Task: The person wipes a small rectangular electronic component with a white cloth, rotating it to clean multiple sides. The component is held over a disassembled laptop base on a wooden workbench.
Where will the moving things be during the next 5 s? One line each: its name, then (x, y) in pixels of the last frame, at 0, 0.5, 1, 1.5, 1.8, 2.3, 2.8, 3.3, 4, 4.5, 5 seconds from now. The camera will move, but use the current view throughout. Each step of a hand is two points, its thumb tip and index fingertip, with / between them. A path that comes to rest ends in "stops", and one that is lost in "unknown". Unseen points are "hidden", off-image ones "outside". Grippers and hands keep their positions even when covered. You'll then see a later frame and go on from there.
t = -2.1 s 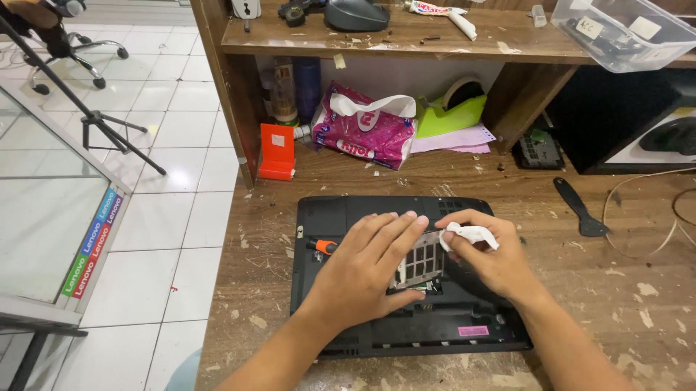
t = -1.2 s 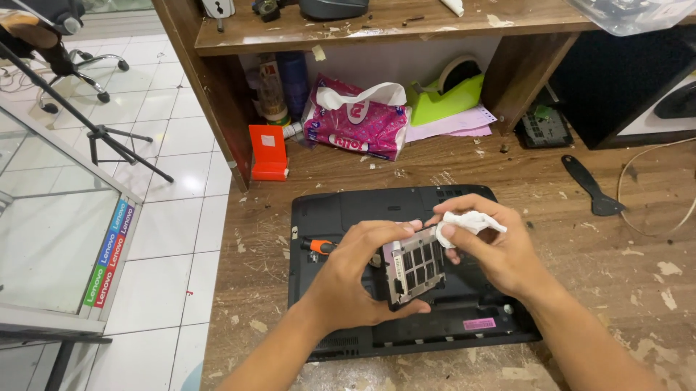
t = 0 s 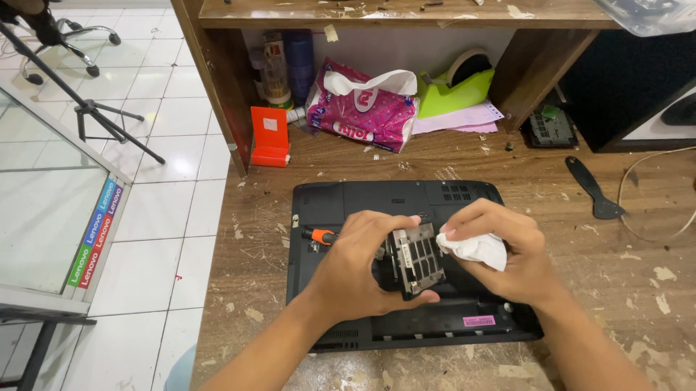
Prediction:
crumpled white cloth: (475, 249) (464, 275) (464, 271) (465, 275) (466, 280) (464, 283) (466, 289) (461, 292) (516, 248) (523, 252) (506, 271)
left hand: (434, 301)/(415, 225) (436, 301)/(410, 229) (437, 303)/(411, 228) (437, 308)/(416, 227) (437, 306)/(416, 227) (434, 309)/(417, 231) (432, 315)/(420, 236) (431, 324)/(423, 239) (434, 318)/(418, 228) (435, 310)/(410, 232) (436, 305)/(415, 231)
right hand: (447, 251)/(450, 242) (439, 282)/(445, 269) (437, 279)/(445, 265) (444, 287)/(447, 271) (444, 289)/(452, 278) (440, 291)/(450, 280) (440, 300)/(447, 289) (453, 307)/(446, 295) (483, 248)/(502, 237) (488, 249)/(505, 240) (467, 263)/(481, 259)

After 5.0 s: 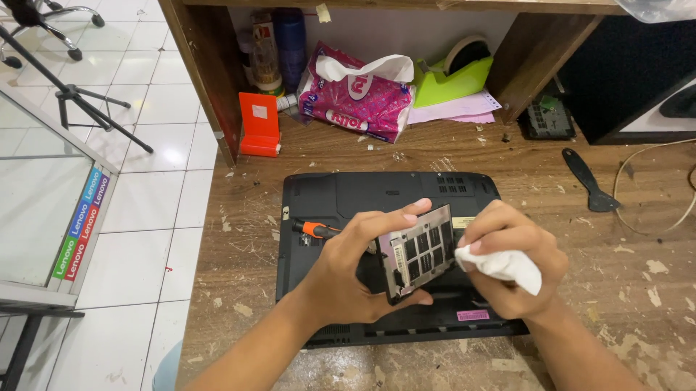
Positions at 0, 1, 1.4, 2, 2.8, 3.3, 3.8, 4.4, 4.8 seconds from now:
small vented laptop cover panel, black with a metal inner side: (418, 253) (417, 252) (419, 256) (420, 262) (422, 264) (425, 271) (427, 282) (422, 273) (424, 279)
crumpled white cloth: (502, 265) (493, 222) (476, 221) (465, 226) (469, 225) (462, 244) (455, 257) (454, 254) (454, 265)
left hand: (430, 300)/(410, 224) (428, 302)/(407, 220) (430, 300)/(421, 223) (433, 308)/(421, 225) (433, 309)/(422, 226) (430, 320)/(429, 207) (429, 334)/(433, 212) (427, 327)/(426, 212) (430, 333)/(433, 216)
right hand: (462, 256)/(477, 253) (476, 226)/(465, 214) (452, 224)/(455, 212) (443, 229)/(447, 219) (446, 225)/(451, 215) (439, 248)/(444, 233) (433, 262)/(437, 246) (430, 260)/(434, 244) (430, 266)/(438, 253)

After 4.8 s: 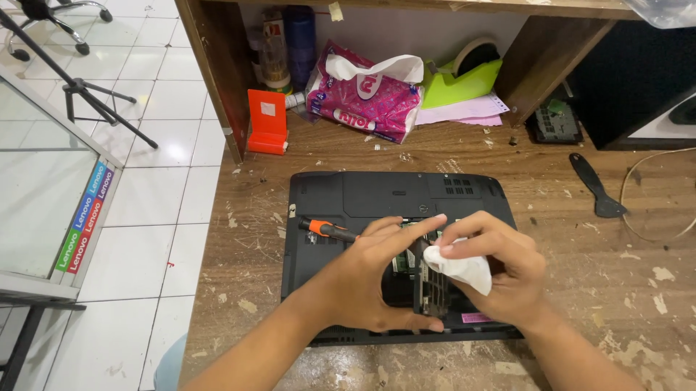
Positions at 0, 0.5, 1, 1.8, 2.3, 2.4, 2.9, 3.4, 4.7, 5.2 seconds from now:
small vented laptop cover panel, black with a metal inner side: (431, 280) (433, 282) (429, 271) (428, 271) (429, 272) (428, 272) (427, 269) (426, 263) (420, 249) (422, 251)
crumpled white cloth: (461, 267) (462, 266) (468, 262) (462, 268) (463, 263) (463, 264) (466, 273) (474, 271) (496, 259) (511, 263)
left hand: (436, 335)/(441, 217) (436, 336)/(443, 220) (441, 302)/(438, 213) (442, 306)/(438, 214) (443, 307)/(437, 213) (444, 309)/(438, 213) (438, 292)/(438, 214) (445, 299)/(431, 205) (443, 296)/(412, 187) (441, 293)/(412, 192)
right hand: (437, 268)/(445, 254) (437, 266)/(446, 253) (443, 262)/(453, 250) (433, 267)/(440, 260) (434, 262)/(444, 253) (434, 265)/(443, 257) (436, 271)/(448, 265) (446, 270)/(461, 260) (472, 253)/(486, 244) (487, 261)/(507, 248)

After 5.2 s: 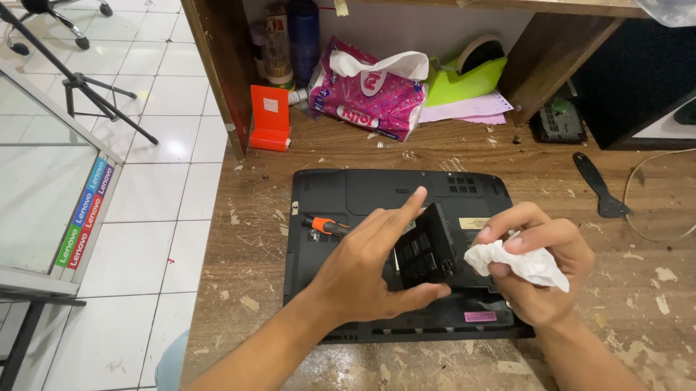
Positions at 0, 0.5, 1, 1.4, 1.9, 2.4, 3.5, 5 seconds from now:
small vented laptop cover panel, black with a metal inner side: (426, 250) (436, 264) (437, 270) (438, 278) (439, 280) (440, 279) (432, 259) (427, 252)
crumpled white cloth: (517, 263) (514, 268) (510, 260) (505, 252) (503, 242) (502, 216) (503, 248) (491, 215)
left hand: (445, 292)/(417, 190) (449, 311)/(431, 216) (451, 314)/(438, 223) (452, 322)/(443, 233) (453, 326)/(447, 238) (453, 324)/(449, 235) (450, 300)/(442, 220) (446, 279)/(431, 213)
right hand: (492, 261)/(513, 248) (481, 269)/(494, 257) (474, 265)/(487, 251) (473, 254)/(485, 242) (474, 244)/(487, 231) (478, 215)/(491, 205) (471, 251)/(478, 239) (462, 228)/(465, 212)

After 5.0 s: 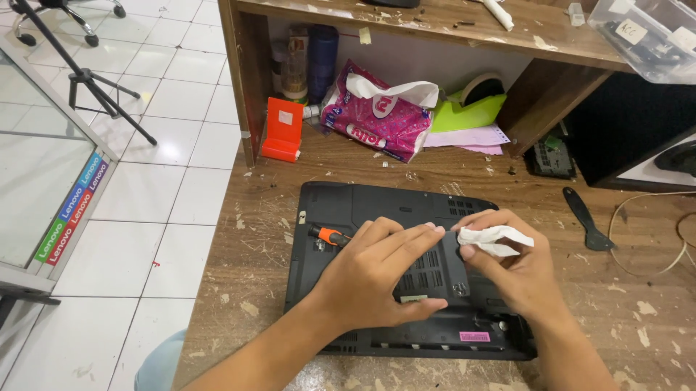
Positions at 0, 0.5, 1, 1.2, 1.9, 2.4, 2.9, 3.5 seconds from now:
crumpled white cloth: (492, 239) (511, 240) (509, 239) (507, 240) (481, 249) (475, 258) (506, 223) (475, 256)
left hand: (448, 297)/(438, 232) (453, 307)/(441, 226) (447, 326)/(424, 218) (445, 327)/(424, 224) (447, 308)/(422, 224) (449, 321)/(436, 233) (447, 305)/(425, 221) (447, 304)/(425, 222)
right hand: (463, 249)/(467, 235) (474, 242)/(487, 232) (472, 242)/(484, 233) (469, 243)/(480, 235) (452, 250)/(458, 237) (452, 257)/(452, 244) (483, 225)/(494, 209) (457, 261)/(459, 249)

